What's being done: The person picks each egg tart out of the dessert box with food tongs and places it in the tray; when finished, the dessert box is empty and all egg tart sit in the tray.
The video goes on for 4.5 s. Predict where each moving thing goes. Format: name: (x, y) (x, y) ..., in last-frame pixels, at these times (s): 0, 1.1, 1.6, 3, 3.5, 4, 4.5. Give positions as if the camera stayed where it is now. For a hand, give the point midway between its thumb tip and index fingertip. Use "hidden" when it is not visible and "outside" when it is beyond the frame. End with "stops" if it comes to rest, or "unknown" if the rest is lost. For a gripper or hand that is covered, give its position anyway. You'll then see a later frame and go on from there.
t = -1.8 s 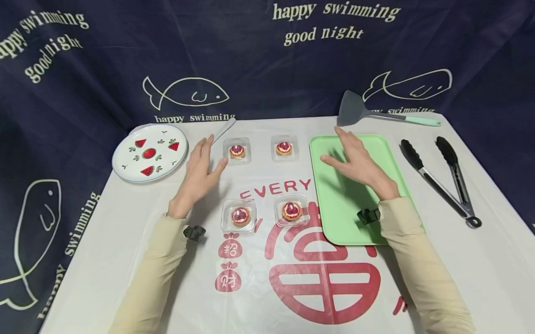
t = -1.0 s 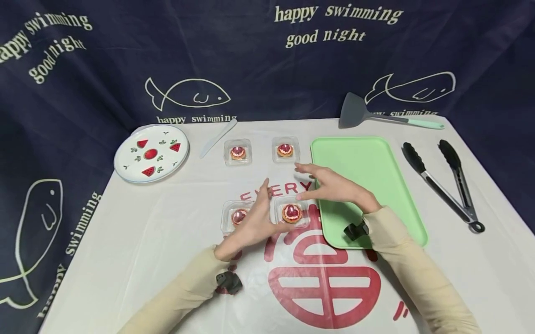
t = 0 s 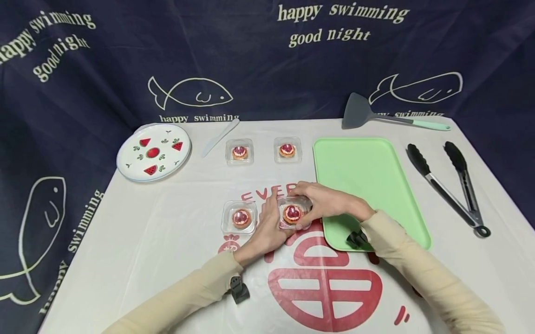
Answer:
clear plastic clamshell box: (293, 213) (294, 213) (294, 213) (293, 205) (294, 211) (295, 223) (297, 234)
left hand: (292, 208) (295, 209) (294, 210) (294, 200) (291, 200) (295, 229) (296, 251)
right hand: (296, 213) (296, 210) (297, 211) (306, 197) (305, 205) (307, 229) (307, 249)

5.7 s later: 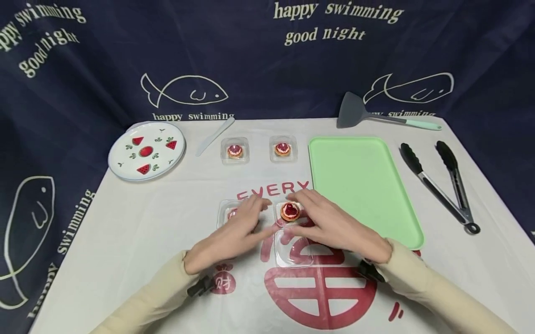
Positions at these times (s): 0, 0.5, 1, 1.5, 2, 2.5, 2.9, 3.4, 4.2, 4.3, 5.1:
clear plastic clamshell box: (232, 214) (232, 214) (235, 218) (235, 217) (234, 216) (234, 216) (233, 214) (234, 206) (235, 206) (236, 208) (237, 239)
left hand: (279, 218) (233, 185) (236, 220) (237, 217) (237, 216) (234, 214) (235, 217) (232, 204) (228, 191) (229, 196) (239, 248)
right hand: (290, 217) (250, 203) (243, 217) (242, 218) (242, 216) (242, 216) (242, 215) (243, 195) (249, 201) (247, 205) (246, 247)

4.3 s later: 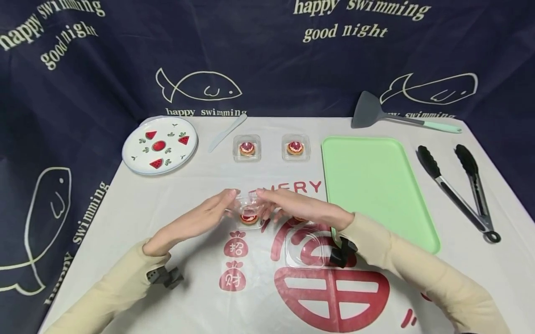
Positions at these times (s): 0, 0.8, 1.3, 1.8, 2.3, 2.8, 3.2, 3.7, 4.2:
clear plastic clamshell box: (249, 207) (249, 237) stops
left hand: (242, 194) (251, 247) (252, 255) (252, 259) (258, 213) (278, 150) (291, 155) (298, 153) (299, 148)
right hand: (261, 204) (258, 246) (259, 253) (261, 255) (284, 187) (306, 141) (305, 144) stops

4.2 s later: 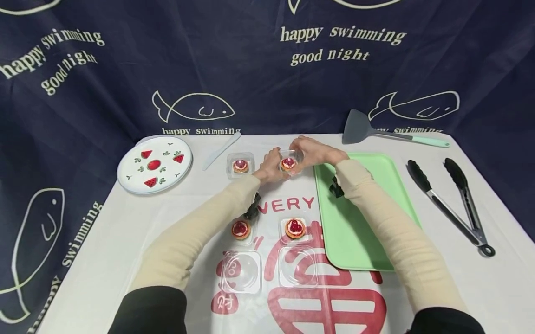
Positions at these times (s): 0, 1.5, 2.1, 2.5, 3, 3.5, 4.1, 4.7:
clear plastic clamshell box: (289, 163) (291, 155) (289, 157) (291, 165) (291, 175) (291, 179) (284, 184) (284, 184)
left hand: (291, 163) (293, 152) (294, 150) (290, 162) (290, 182) (292, 187) (278, 178) (235, 161)
right hand: (296, 163) (300, 146) (303, 155) (304, 161) (302, 183) (301, 188) (299, 172) (262, 153)

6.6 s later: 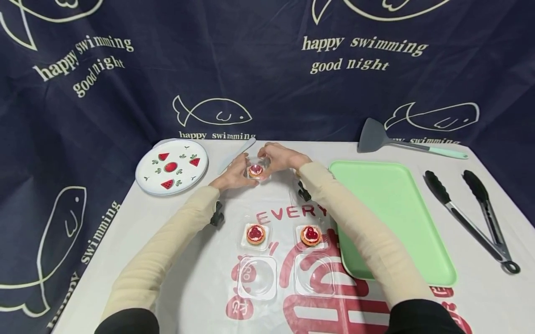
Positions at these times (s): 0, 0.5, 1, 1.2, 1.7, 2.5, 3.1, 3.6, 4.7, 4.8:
clear plastic clamshell box: (257, 171) (256, 170) (256, 168) (256, 167) (256, 163) (256, 172) (255, 187) stops
left hand: (258, 172) (258, 175) (258, 167) (258, 167) (256, 158) (253, 172) (254, 193) (252, 194) (312, 237) (312, 238)
right hand: (264, 168) (265, 169) (266, 168) (267, 168) (271, 151) (266, 175) (267, 192) (268, 195) (450, 173) (465, 188)

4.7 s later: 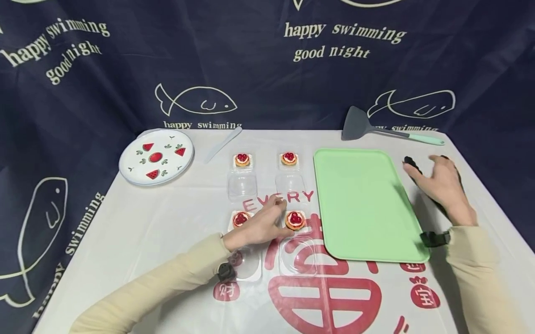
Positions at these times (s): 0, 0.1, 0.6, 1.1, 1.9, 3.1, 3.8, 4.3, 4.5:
black and steel food tongs: (436, 202) (436, 202) (448, 198) (425, 168) (336, 196) (328, 203) (364, 170) (367, 161) (366, 161)
egg tart with red berries: (295, 220) (295, 220) (295, 220) (295, 220) (295, 220) (295, 220) (330, 173) (336, 165) (335, 164)
right hand: (426, 159) (440, 173) (453, 208) (432, 182) (355, 204) (343, 213) (383, 178) (385, 168) (383, 168)

